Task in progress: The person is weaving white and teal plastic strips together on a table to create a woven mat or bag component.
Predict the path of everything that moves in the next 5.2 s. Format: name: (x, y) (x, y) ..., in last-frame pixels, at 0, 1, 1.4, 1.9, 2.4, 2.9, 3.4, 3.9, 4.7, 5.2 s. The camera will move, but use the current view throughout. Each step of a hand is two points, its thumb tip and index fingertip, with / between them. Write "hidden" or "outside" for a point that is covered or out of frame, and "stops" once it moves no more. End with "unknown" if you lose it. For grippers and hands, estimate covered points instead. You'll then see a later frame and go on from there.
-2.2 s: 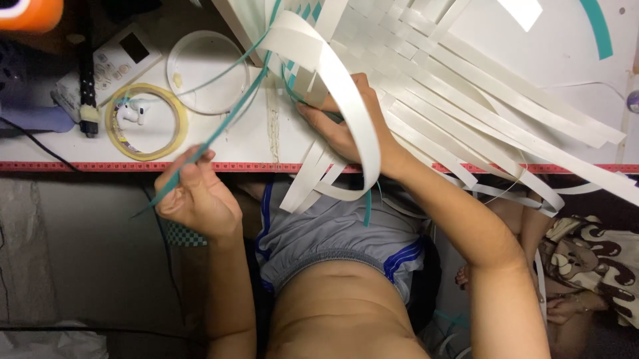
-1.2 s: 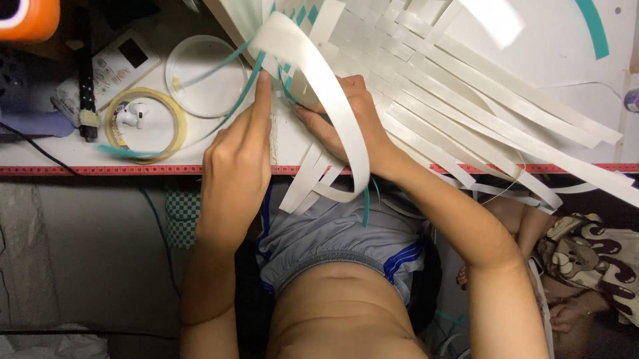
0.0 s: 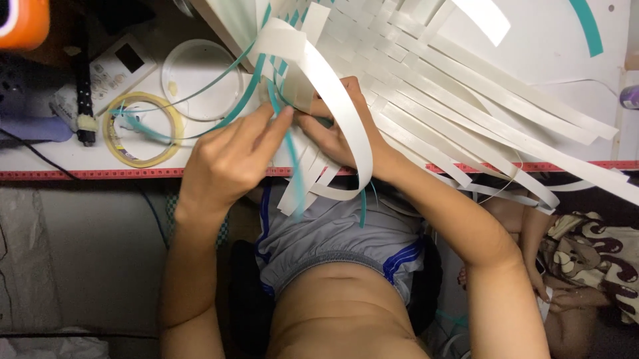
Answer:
white and teal woven strip piece: (359, 60) (360, 54) (360, 56) (359, 56) (355, 54) (348, 54) (354, 57) (365, 47) (349, 53) (351, 56)
left hand: (271, 117)/(285, 110) (276, 72)/(267, 83) (276, 76)/(289, 88) (282, 105)/(296, 99) (275, 100)/(292, 111) (276, 107)/(277, 115) (282, 108)/(298, 112) (296, 102)/(293, 76) (281, 90)/(276, 86) (271, 92)/(264, 86)
right hand: (298, 113)/(289, 110) (302, 110)/(297, 123) (298, 110)/(305, 123) (299, 112)/(305, 118) (290, 119)/(301, 122) (302, 100)/(294, 116) (296, 97)/(303, 104) (295, 117)/(306, 113) (289, 137)/(289, 117) (312, 126)/(293, 99)

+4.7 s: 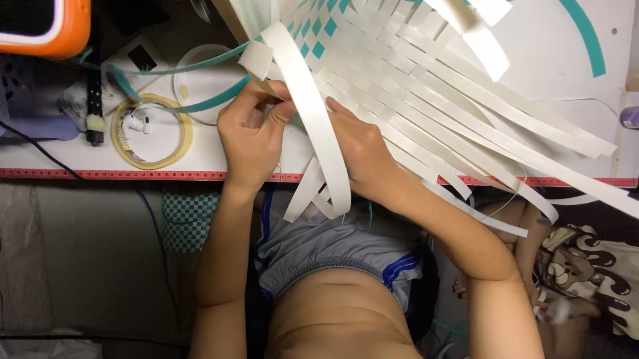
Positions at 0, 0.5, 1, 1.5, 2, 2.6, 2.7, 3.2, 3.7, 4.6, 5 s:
white and teal woven strip piece: (366, 64) (369, 68) (366, 69) (365, 73) (377, 69) (373, 67) (371, 69) (373, 69) (380, 67) stops
left hand: (297, 97)/(292, 94) (288, 99)/(279, 93) (301, 94)/(287, 97) (293, 90)/(276, 98) (302, 95)/(295, 106) (305, 103)/(300, 115) (308, 106)/(305, 110) (283, 135)/(233, 82) (251, 99)/(280, 93) (264, 65)/(268, 55) (224, 110)/(224, 95)
right hand: (303, 144)/(302, 124) (327, 134)/(308, 107) (367, 155)/(346, 143) (412, 179)/(392, 156) (296, 129)/(290, 103) (302, 122)/(296, 123) (301, 116)/(314, 135) (303, 119)/(303, 133) (301, 113)/(322, 135) (309, 114)/(298, 107) (311, 109)/(311, 125)

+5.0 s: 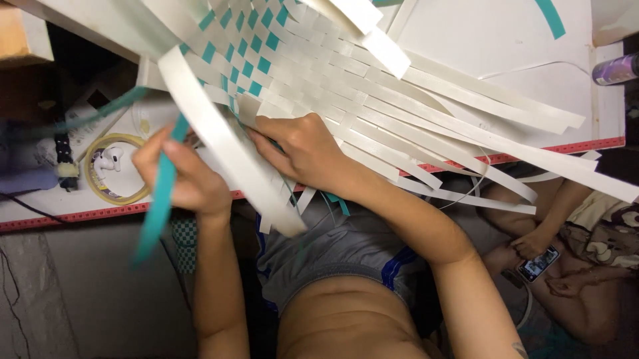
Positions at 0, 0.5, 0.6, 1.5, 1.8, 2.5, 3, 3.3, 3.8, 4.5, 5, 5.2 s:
left hand: (165, 145)/(168, 129) (178, 96)/(169, 110) (186, 97)/(169, 115) (197, 100)/(189, 98) (211, 101)/(204, 103) (194, 102)/(206, 98) (220, 92)/(200, 47) (230, 90)/(190, 44) (215, 81)/(218, 44) (225, 120)/(228, 53) (191, 134)/(221, 127) (212, 117)/(221, 132)
right hand: (252, 128)/(259, 143) (254, 134)/(267, 145) (254, 135)/(267, 145) (254, 137)/(245, 131) (245, 132)/(253, 146) (256, 147)/(281, 156) (263, 136)/(262, 142) (259, 135)/(272, 146) (258, 137)/(244, 124) (258, 137)/(280, 155) (248, 140)/(261, 150) (250, 138)/(276, 154)

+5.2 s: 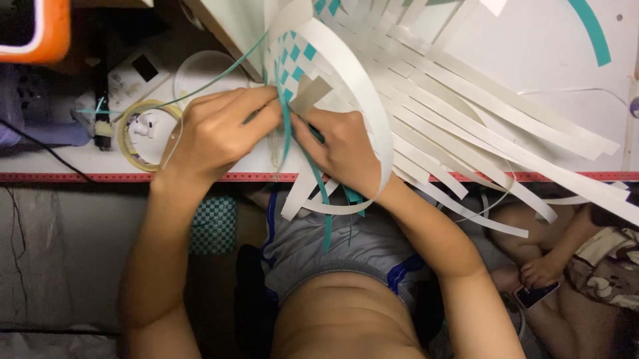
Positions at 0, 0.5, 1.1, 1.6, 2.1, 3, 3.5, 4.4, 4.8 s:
white and teal woven strip piece: (364, 68) (353, 67) (347, 66) (354, 66) (353, 70) (356, 65) (357, 65) (358, 67) (348, 66)
left hand: (263, 93)/(270, 109) (256, 95)/(288, 87) (283, 101)/(284, 112) (299, 114)/(307, 103) (292, 106)/(293, 113) (294, 92)/(279, 103) (292, 90)/(279, 96) (286, 104)/(285, 93) (271, 105)/(281, 94)
right hand: (293, 119)/(315, 139) (290, 124)/(307, 140) (298, 121)/(309, 132) (296, 123)/(307, 134) (296, 122)/(294, 120) (288, 129)/(279, 125) (314, 138)/(280, 123) (287, 123)/(276, 103) (278, 130)/(270, 131)

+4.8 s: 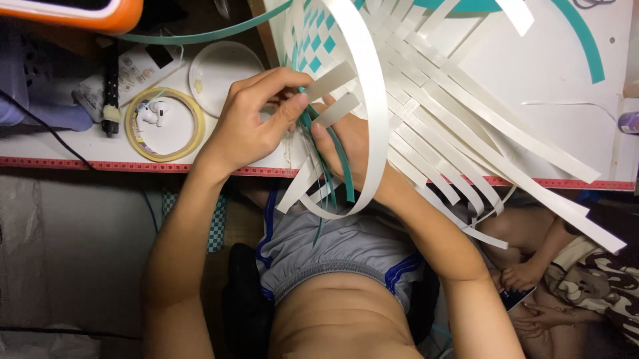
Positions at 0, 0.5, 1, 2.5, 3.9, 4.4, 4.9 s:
white and teal woven strip piece: (384, 65) (384, 67) (388, 71) (381, 70) (416, 70) (421, 78) (427, 80)
left hand: (306, 98)/(312, 88) (318, 112)/(312, 93) (301, 92)/(301, 80) (290, 122)/(281, 91) (324, 84)/(329, 35) (340, 100)/(327, 51) (349, 99)/(337, 60)
right hand: (313, 123)/(297, 125) (305, 139)/(303, 129) (299, 150)/(302, 105) (300, 135)/(301, 105) (342, 91)/(342, 109) (320, 115)/(338, 107) (361, 119)/(362, 86)

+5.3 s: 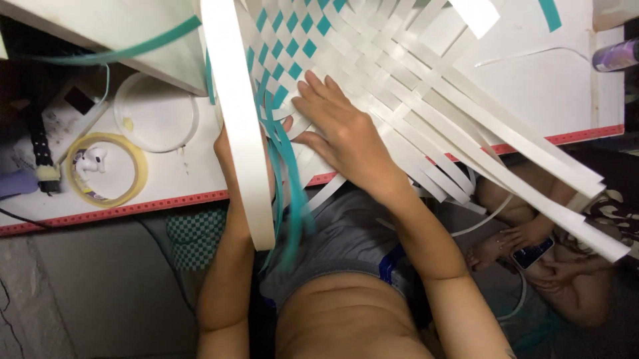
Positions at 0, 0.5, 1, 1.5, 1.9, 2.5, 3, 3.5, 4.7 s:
left hand: (251, 118)/(243, 107) (253, 122)/(257, 112) (247, 116)/(263, 106) (238, 111)/(262, 102) (237, 112)/(255, 124) (244, 108)/(253, 82) (255, 111)/(258, 86) (243, 109)/(263, 80) (233, 106)/(239, 85)
right hand: (293, 139)/(293, 100) (284, 130)/(288, 121) (295, 150)/(287, 119) (302, 133)/(279, 125) (310, 145)/(284, 132) (329, 142)/(291, 133) (289, 128)/(297, 113) (295, 121)/(283, 109) (290, 119)/(292, 115)

